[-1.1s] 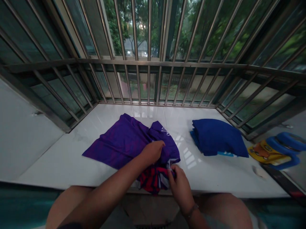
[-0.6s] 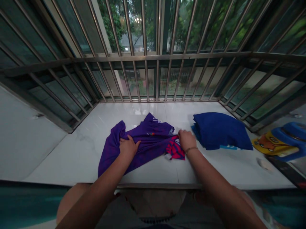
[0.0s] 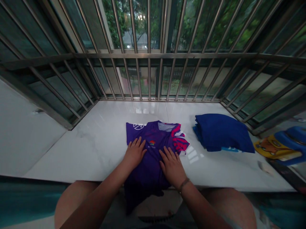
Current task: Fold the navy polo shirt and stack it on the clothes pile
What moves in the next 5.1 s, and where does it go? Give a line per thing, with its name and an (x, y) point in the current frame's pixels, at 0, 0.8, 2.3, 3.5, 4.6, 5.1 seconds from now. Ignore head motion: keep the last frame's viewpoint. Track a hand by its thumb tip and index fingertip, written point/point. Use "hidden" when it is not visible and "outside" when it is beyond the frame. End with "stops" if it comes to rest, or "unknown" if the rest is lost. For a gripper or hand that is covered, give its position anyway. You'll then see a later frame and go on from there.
left hand: (144, 149)/(145, 141) (133, 142)/(130, 142) (133, 152)/(130, 142) (148, 143)/(148, 135) (146, 143)/(145, 135) (145, 143)/(145, 135)
right hand: (162, 161)/(159, 151) (175, 141)/(178, 138) (167, 157)/(167, 146) (193, 152)/(195, 152) (201, 143)/(202, 140) (204, 155)/(209, 158)

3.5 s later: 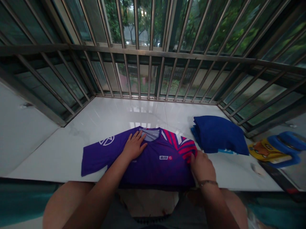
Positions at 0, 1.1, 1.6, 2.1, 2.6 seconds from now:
purple jersey with pink striped sleeve: (148, 160) (147, 161) (148, 160) (144, 160) (138, 161)
left hand: (146, 143)/(146, 135) (144, 143)/(143, 134) (143, 143)/(143, 134) (143, 136)/(144, 132) (151, 136)/(155, 131)
right hand: (190, 153)/(192, 153) (200, 145)/(200, 142) (201, 156)/(206, 159) (194, 151)/(197, 152) (172, 190)/(167, 195)

